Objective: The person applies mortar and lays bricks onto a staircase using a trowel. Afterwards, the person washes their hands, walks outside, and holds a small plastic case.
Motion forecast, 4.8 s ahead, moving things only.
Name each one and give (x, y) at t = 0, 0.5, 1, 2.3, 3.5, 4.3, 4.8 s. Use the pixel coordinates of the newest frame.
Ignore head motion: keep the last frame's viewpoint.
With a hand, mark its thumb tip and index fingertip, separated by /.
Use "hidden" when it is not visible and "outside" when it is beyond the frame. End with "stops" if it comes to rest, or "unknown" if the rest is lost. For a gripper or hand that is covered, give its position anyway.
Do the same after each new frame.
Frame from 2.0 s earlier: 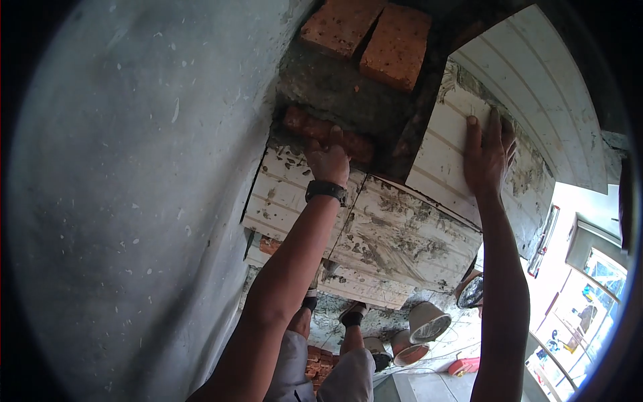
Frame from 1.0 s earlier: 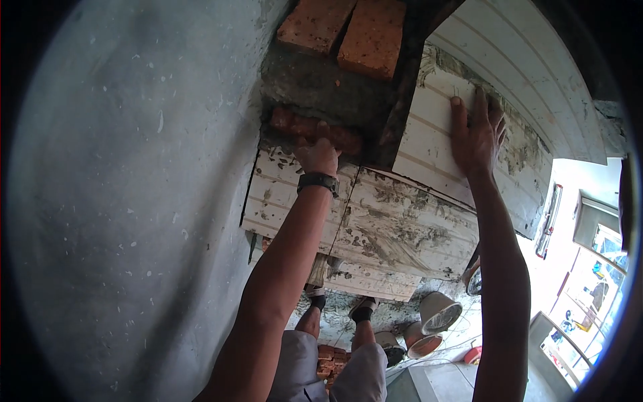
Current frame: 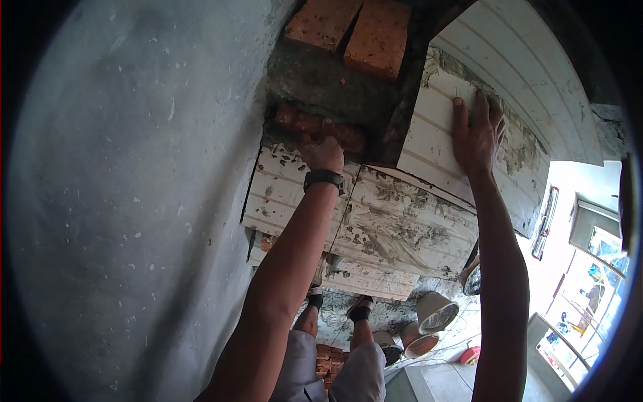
red clay brick: (320, 127) (321, 128) (321, 127) (320, 128) (328, 143) stops
left hand: (332, 119)/(310, 126) (328, 118)/(314, 127) (314, 120)/(309, 122) (328, 132)/(312, 125) (308, 321)/(302, 319) (402, 359)/(401, 349) (420, 349)/(420, 340)

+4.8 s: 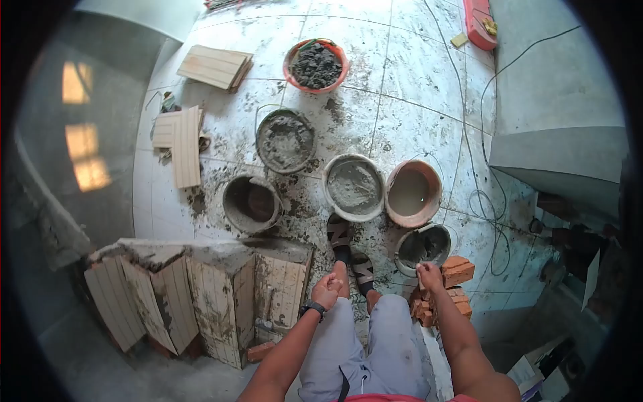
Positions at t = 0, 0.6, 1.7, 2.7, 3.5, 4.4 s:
left hand: (341, 281)/(335, 273) (403, 198)/(402, 196) (290, 289)/(288, 285) (240, 357)/(228, 347) (179, 277)/(179, 280) (143, 168)/(147, 167)
right hand: (417, 265)/(419, 266) (405, 195)/(406, 197) (391, 186)/(399, 173) (242, 327)/(240, 299) (319, 225)/(330, 211) (266, 145)/(286, 142)

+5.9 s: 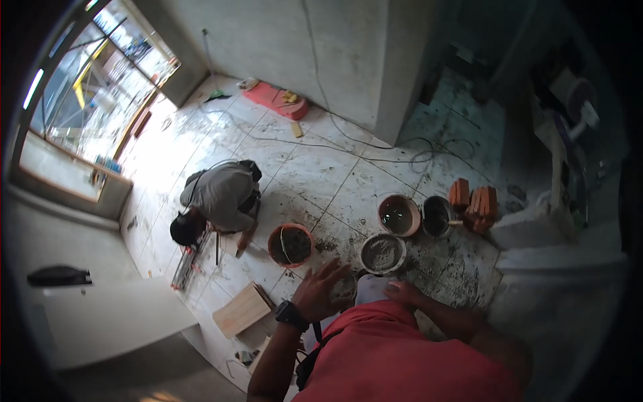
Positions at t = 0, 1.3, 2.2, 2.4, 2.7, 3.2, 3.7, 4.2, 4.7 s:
left hand: (347, 297)/(348, 266) (536, 258)/(536, 266) (521, 88)/(525, 101) (517, 68)/(525, 80) (523, 66)/(530, 80) (547, 74)/(551, 84) (564, 77)/(565, 83) (567, 83)/(565, 85) (569, 93)/(568, 105)
right hand: (385, 293)/(391, 285) (485, 285)/(483, 290) (501, 160)/(494, 169) (504, 145)/(501, 157) (512, 135)/(506, 144) (541, 130)/(539, 142) (545, 68)/(545, 71) (546, 62)/(546, 63) (554, 82)/(554, 81)

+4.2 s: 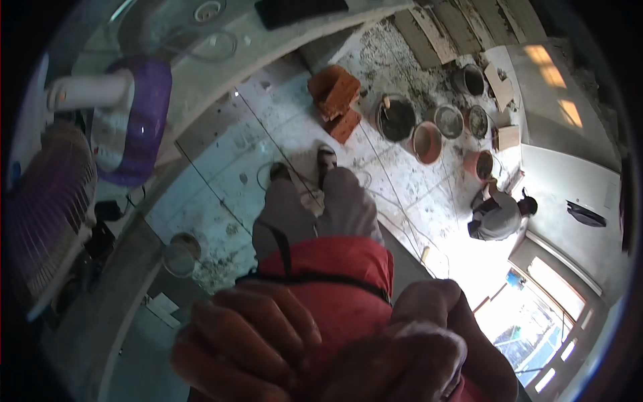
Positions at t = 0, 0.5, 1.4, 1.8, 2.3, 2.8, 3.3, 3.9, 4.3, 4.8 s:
left hand: outside/(276, 401) (456, 342)/(467, 215) (250, 379)/(243, 357) (173, 391)/(175, 383) (141, 391)/(142, 386) (155, 389)/(149, 384) outside/(231, 400) (361, 366)/(366, 358) (377, 117)/(381, 112) outside
right hand: outside (482, 324)/(469, 332) (196, 253)/(201, 243) (147, 313)/(149, 313) (142, 332)/(139, 323) (153, 321)/(151, 320) (211, 306)/(209, 295) (367, 185)/(372, 172) unknown

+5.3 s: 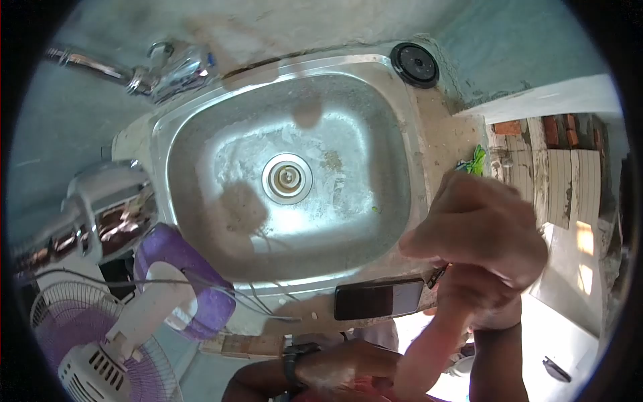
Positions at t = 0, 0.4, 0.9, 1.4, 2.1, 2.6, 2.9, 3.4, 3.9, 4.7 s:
left hand: outside/(403, 388) outside/(209, 390) (249, 364)/(196, 351) outside/(407, 395) outside outside outside outside outside outside/(451, 396)
right hand: (417, 383)/(432, 261) (438, 268)/(435, 264) (460, 280)/(455, 283) (445, 379)/(440, 366) outside outside outside outside outside outside

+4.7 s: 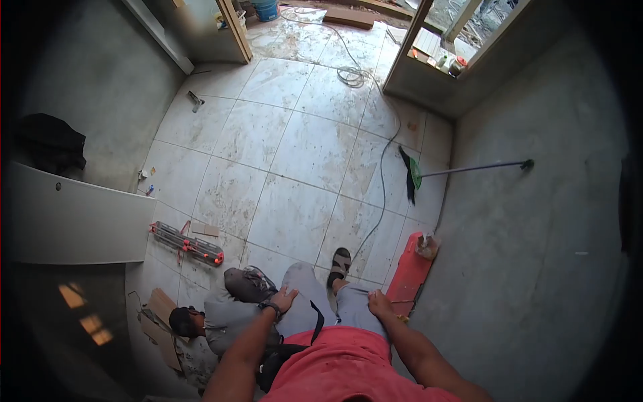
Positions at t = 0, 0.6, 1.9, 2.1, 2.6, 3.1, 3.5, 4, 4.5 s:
left hand: (298, 292)/(284, 286) (278, 142)/(271, 151) outside outside outside outside outside outside outside
right hand: (369, 291)/(374, 293) (371, 144)/(374, 153) outside outside outside outside outside outside outside

